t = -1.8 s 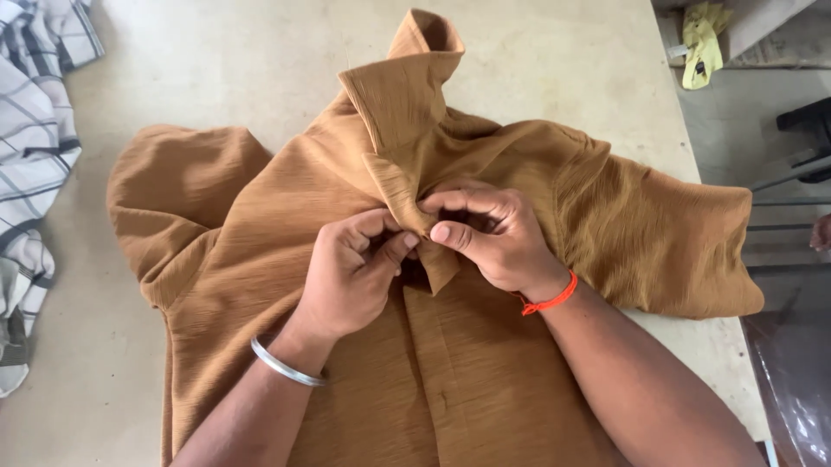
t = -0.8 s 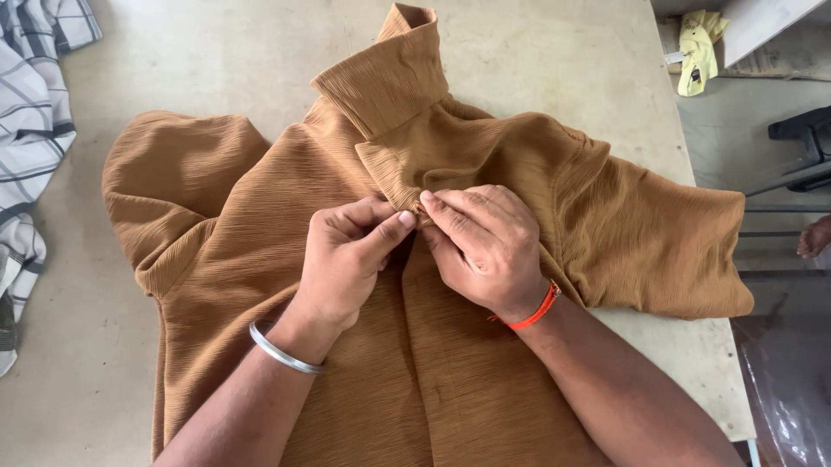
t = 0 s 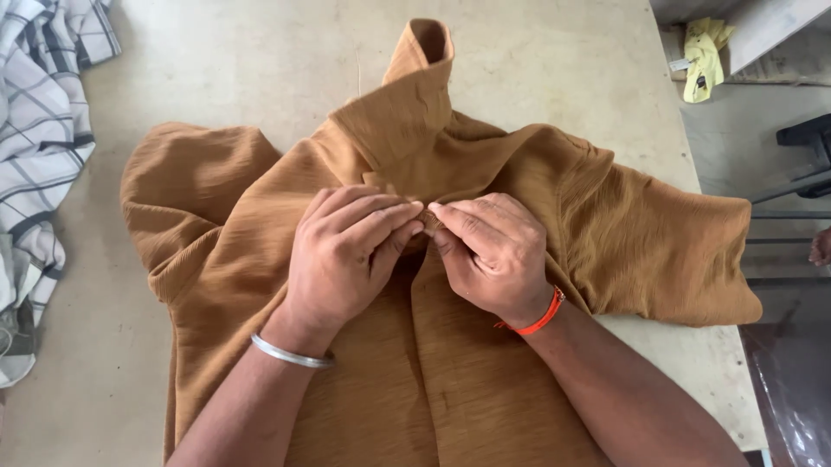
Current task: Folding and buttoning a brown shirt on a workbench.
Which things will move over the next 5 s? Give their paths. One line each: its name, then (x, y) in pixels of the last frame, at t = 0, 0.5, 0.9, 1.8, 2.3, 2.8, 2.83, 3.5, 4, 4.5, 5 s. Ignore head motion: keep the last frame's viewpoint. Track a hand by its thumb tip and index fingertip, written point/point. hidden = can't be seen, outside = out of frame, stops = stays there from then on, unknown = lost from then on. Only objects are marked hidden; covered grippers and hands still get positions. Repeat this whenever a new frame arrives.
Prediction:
brown button-up shirt: (422, 353) (421, 351) (422, 349) (423, 349) (425, 351) (427, 350) (427, 351) (426, 353) (421, 346) (425, 276) (411, 401)
left hand: (418, 224)/(416, 205) (417, 227)/(416, 213) (417, 230)/(417, 217) (409, 227)/(421, 203) (406, 231)/(416, 219) (394, 246)/(420, 223) (395, 246)/(420, 222) (387, 217)/(396, 203) (367, 225)/(356, 158) (368, 244)/(337, 155) (322, 412)/(271, 311)
right hand: (435, 222)/(435, 206) (443, 222)/(444, 205) (437, 225)/(445, 213) (427, 233)/(426, 227) (422, 236)/(427, 231) (421, 239)/(432, 233) (421, 239)/(432, 233) (444, 213)/(439, 203) (429, 218)/(435, 153) (437, 150)/(446, 68) outside/(576, 412)

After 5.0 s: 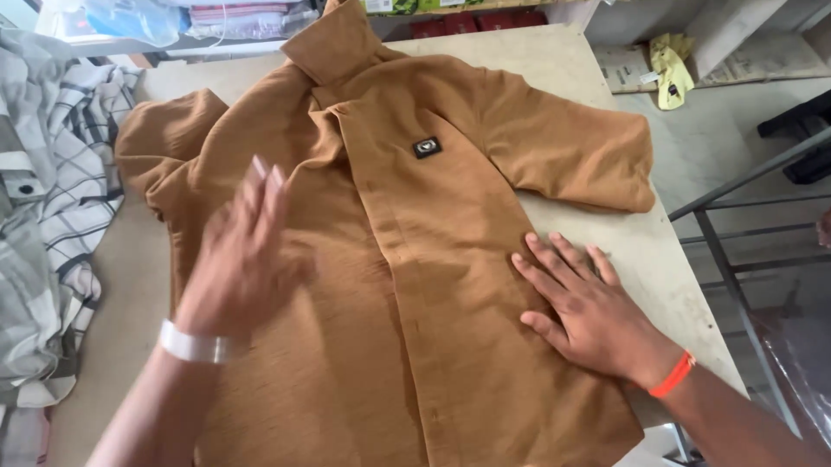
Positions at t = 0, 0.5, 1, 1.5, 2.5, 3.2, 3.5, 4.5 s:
brown button-up shirt: (383, 246) (382, 243) (383, 227) (381, 223) (381, 209) (385, 242) (379, 247) (390, 232)
left hand: (320, 262)/(281, 177) (307, 369)/(293, 300) (300, 403)/(287, 329) (326, 130)/(334, 122) (358, 162)/(360, 153) (368, 206)/(359, 205) (357, 215)/(357, 207) (389, 192)/(384, 202)
right hand: (520, 317)/(514, 255) (545, 313)/(535, 271) (576, 344)/(564, 295) (397, 192)/(408, 168) (374, 206)/(414, 189) (395, 188)/(406, 188) (390, 213)/(403, 204) (421, 165)/(426, 174)

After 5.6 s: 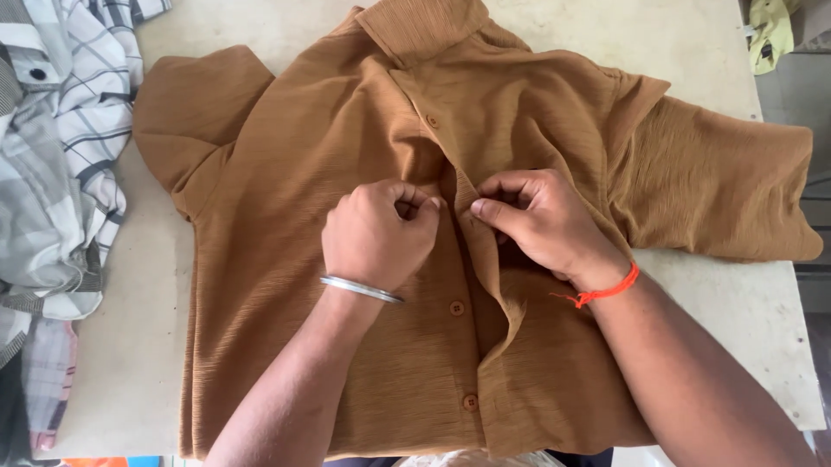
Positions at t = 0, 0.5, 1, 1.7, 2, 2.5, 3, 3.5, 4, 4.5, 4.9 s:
left hand: (436, 203)/(429, 210) (444, 215)/(435, 220) (447, 221)/(444, 225) (449, 216)/(441, 220) (448, 214)/(442, 224) (447, 215)/(444, 224) (445, 214)/(442, 222) (453, 208)/(451, 212) (448, 213)/(451, 212) (450, 217)/(460, 215) (449, 215)/(460, 212)
right hand: (476, 208)/(470, 209) (466, 240)/(480, 234) (491, 224)/(495, 230) (476, 224)/(481, 221) (475, 225)/(479, 224) (472, 228)/(473, 222) (476, 229)/(468, 220) (469, 221)/(471, 208) (463, 225)/(463, 208) (469, 219)/(465, 208) (471, 217)/(465, 202)

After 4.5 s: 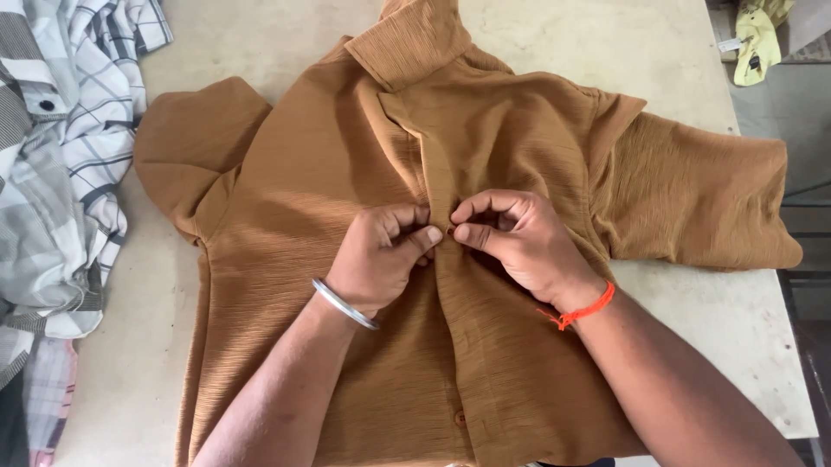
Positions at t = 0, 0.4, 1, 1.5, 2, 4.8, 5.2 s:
left hand: (440, 231)/(449, 229) (438, 230)/(450, 226) (426, 227)/(436, 193) (427, 231)/(449, 206) (431, 227)/(439, 211) outside/(239, 462) (338, 402)/(332, 379)
right hand: (458, 234)/(453, 222) (459, 231)/(453, 217) (438, 250)/(449, 216) (452, 235)/(449, 211) (449, 234)/(448, 217) (465, 236)/(463, 235) (472, 232)/(457, 218)

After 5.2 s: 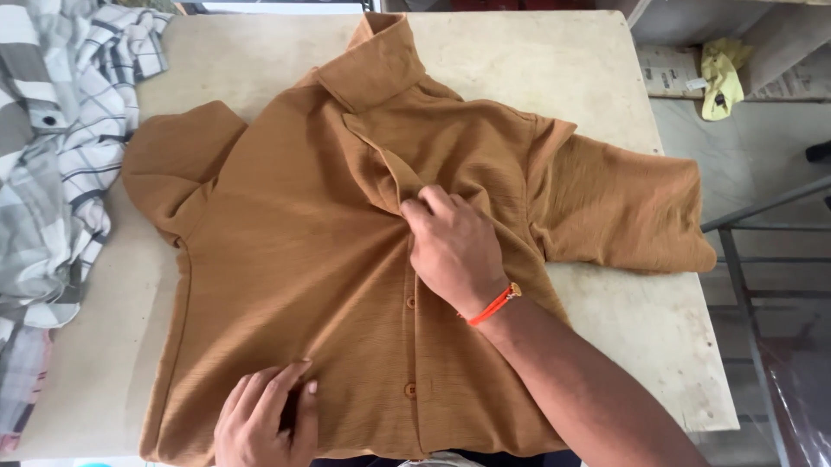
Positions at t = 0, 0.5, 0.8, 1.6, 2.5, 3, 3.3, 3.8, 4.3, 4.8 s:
brown button-up shirt: (396, 259) (391, 262) (390, 262) (390, 267) (389, 263) (383, 261) (392, 263) (403, 262) (414, 256) (405, 264)
left hand: (306, 381)/(302, 359) (302, 383)/(303, 364) (301, 379)/(303, 363) (303, 381)/(305, 365) (282, 411)/(266, 407) unknown
right hand: (424, 222)/(410, 210) (414, 223)/(421, 213) (411, 222)/(413, 219) (422, 231)/(410, 223) (414, 221)/(422, 214) (406, 217)/(414, 211) (416, 220)/(423, 209) (419, 217)/(426, 207) (471, 150)/(482, 118) (452, 160)/(467, 118)

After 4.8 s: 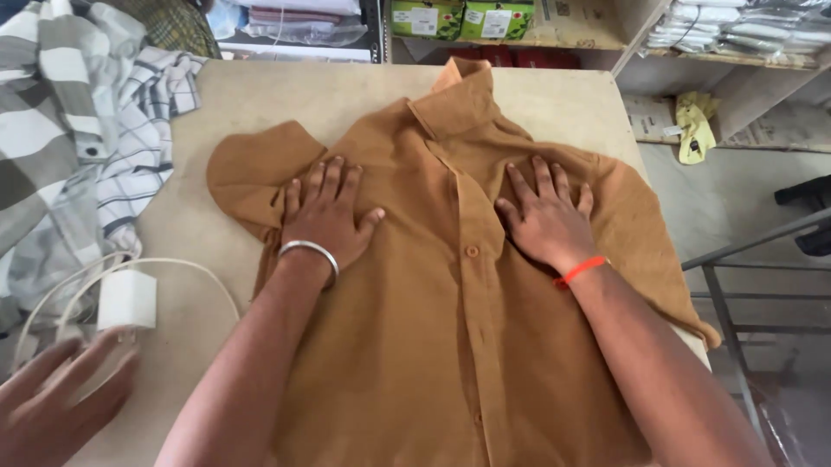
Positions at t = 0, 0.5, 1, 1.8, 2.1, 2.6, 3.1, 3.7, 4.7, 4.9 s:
brown button-up shirt: (457, 298) (453, 263) (451, 266) (457, 250) stops
left hand: (380, 211)/(353, 165) (378, 184)/(354, 141) (370, 182)/(344, 142) (464, 275)/(463, 264) (466, 271)/(456, 266) (461, 262)/(453, 267) (463, 256)/(459, 263) stops
right hand: (501, 202)/(512, 166) (489, 178)/(501, 144) (474, 323)/(511, 310) (494, 273)/(496, 259) (495, 259)/(491, 252) (498, 259)/(495, 254) (487, 263)/(481, 259) (480, 262)/(475, 259) (477, 264)/(473, 259) (486, 266)/(473, 266)

